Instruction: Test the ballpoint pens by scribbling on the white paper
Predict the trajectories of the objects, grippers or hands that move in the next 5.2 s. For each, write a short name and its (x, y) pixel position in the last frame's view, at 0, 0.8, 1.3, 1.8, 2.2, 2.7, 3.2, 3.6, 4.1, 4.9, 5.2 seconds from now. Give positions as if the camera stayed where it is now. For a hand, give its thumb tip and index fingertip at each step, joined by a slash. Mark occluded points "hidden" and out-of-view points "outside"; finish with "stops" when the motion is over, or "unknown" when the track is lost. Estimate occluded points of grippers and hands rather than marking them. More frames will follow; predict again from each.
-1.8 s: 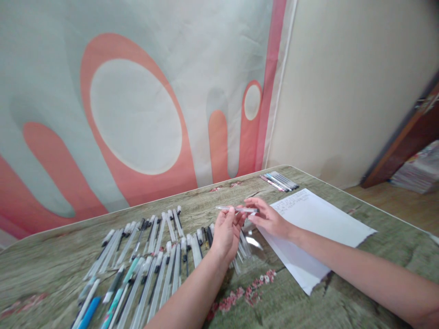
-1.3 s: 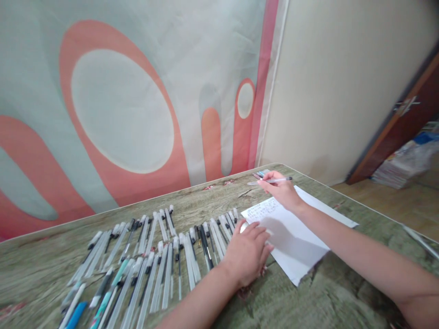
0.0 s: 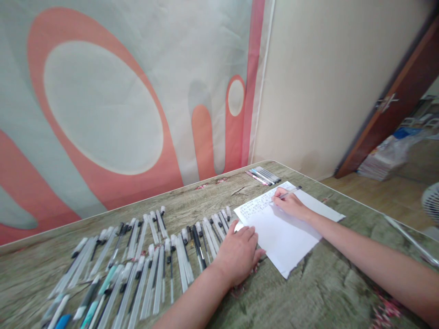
clear pen with black end plug: (287, 194) (287, 194) (287, 194) (287, 194) (286, 194) (287, 193) (263, 204) (243, 212) (245, 211) (248, 207) (247, 207)
left hand: (266, 254)/(260, 240) (265, 253)/(261, 240) (266, 253)/(260, 240) (266, 253)/(260, 240) (266, 254)/(260, 240) (266, 254)/(260, 239) (262, 251)/(258, 239) (230, 219)/(230, 220) (229, 219)/(230, 216) stops
right hand: (275, 199)/(278, 202) (275, 199)/(278, 202) (276, 199)/(279, 202) (276, 199)/(278, 202) (275, 198)/(279, 202) (274, 197)/(278, 201) (251, 202)/(247, 201) (234, 216)/(231, 212) (233, 213)/(231, 206) (235, 211)/(234, 205) (234, 211)/(235, 205)

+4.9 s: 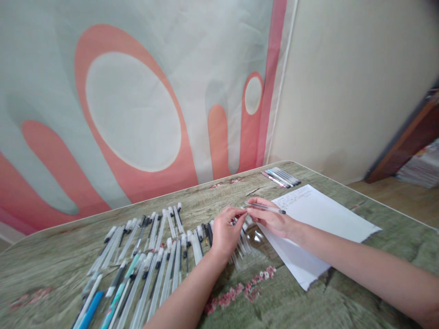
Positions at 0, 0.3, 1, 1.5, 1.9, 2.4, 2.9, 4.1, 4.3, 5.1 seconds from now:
clear pen with black end plug: (265, 208) (264, 208) (275, 214) (274, 210) (272, 209) (273, 208) (274, 207) (255, 219) (256, 220) (267, 213)
left hand: (245, 215)/(249, 215) (245, 217)/(249, 216) (236, 207)/(239, 211) (238, 207)/(241, 213) (238, 207)/(241, 215) (239, 209)/(243, 216) (241, 211)/(244, 217) (226, 203)/(230, 206) (226, 203)/(230, 206) (251, 213)/(247, 206)
right hand: (251, 212)/(250, 205) (250, 212)/(251, 205) (262, 208)/(247, 203) (256, 207)/(254, 207) (256, 208)/(254, 211) (256, 207)/(255, 210) (256, 208)/(257, 214) (247, 216)/(239, 212) (249, 216)/(242, 213) (251, 211)/(250, 201)

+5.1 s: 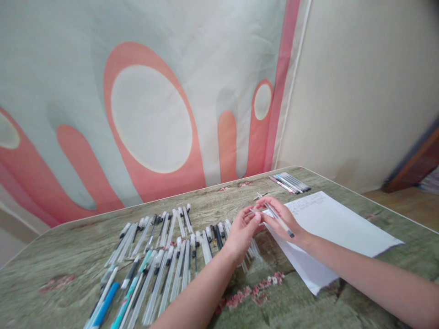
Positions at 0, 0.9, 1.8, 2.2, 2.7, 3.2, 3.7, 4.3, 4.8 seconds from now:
clear pen with black end plug: (276, 217) (282, 209) (274, 217) (254, 215) (248, 215) (246, 214) (245, 210) (279, 183) (280, 184)
translucent pen cap: (257, 211) (247, 211) (249, 211) (235, 206) (238, 206) (238, 206) (228, 204) (269, 178) (271, 179)
left hand: (260, 215)/(257, 208) (244, 209)/(243, 207) (253, 213)/(247, 206) (241, 206)/(232, 198) (253, 212)/(237, 198) (252, 211)/(237, 199) (241, 207)/(223, 196) (249, 226)/(250, 215) (239, 230)/(243, 223)
right hand: (260, 214)/(259, 204) (271, 204)/(258, 204) (262, 216)/(260, 214) (261, 221)/(256, 215) (262, 232)/(253, 228) (260, 233)/(250, 231) (257, 219)/(253, 216) (285, 188)/(287, 191) (285, 189)/(287, 187)

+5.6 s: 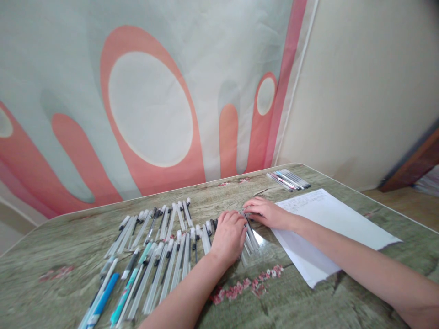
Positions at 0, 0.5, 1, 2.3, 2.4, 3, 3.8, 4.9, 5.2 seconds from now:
clear ballpoint pen: (252, 230) (252, 230) (251, 229) (258, 219) (258, 219) (250, 221) (209, 201) (234, 206) (248, 211)
left hand: (247, 229)/(251, 226) (252, 234)/(255, 231) (245, 225)/(248, 225) (245, 227)/(248, 221) (244, 226)/(247, 219) (251, 218)/(247, 218) (198, 196)/(201, 202) (224, 203)/(226, 207) (242, 212)/(244, 210)
right hand: (250, 217)/(244, 215) (253, 213)/(248, 214) (252, 230)/(251, 233) (262, 223)/(258, 216) (262, 222)/(258, 216) (252, 228)/(254, 220) (255, 227)/(249, 216) (252, 202)/(248, 199) (268, 192)/(258, 196)

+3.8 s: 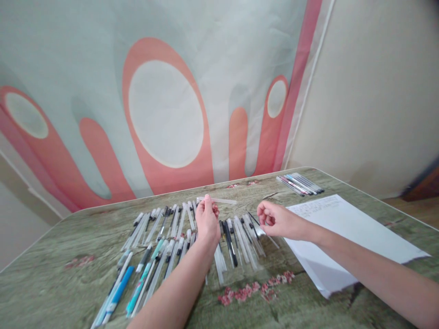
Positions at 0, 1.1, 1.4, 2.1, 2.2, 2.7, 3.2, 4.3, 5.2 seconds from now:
clear ballpoint pen: (219, 201) (244, 207) (259, 213) (243, 207) stops
left hand: (209, 196)/(211, 202) (235, 204)/(235, 208) (252, 213)/(254, 212) (234, 208)/(236, 208) stops
right hand: (265, 229)/(259, 218) (263, 204)/(258, 201) (280, 194)/(268, 198) (274, 227)/(276, 226) (274, 230)/(274, 229) (263, 203)/(258, 198) (262, 204)/(259, 201) (263, 205)/(258, 203) (263, 206)/(257, 204)

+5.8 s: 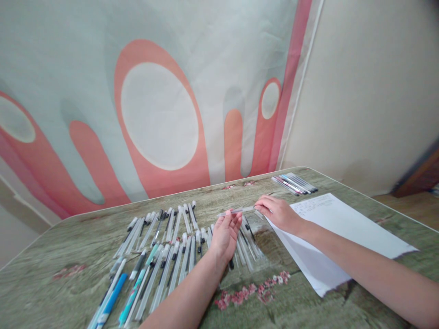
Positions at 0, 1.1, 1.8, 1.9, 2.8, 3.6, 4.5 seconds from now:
right hand: (258, 209)/(256, 210) (258, 209)/(259, 216) (258, 208)/(262, 219) (258, 206)/(261, 219) (258, 204)/(261, 219) (258, 204)/(260, 215) (259, 200)/(265, 216)

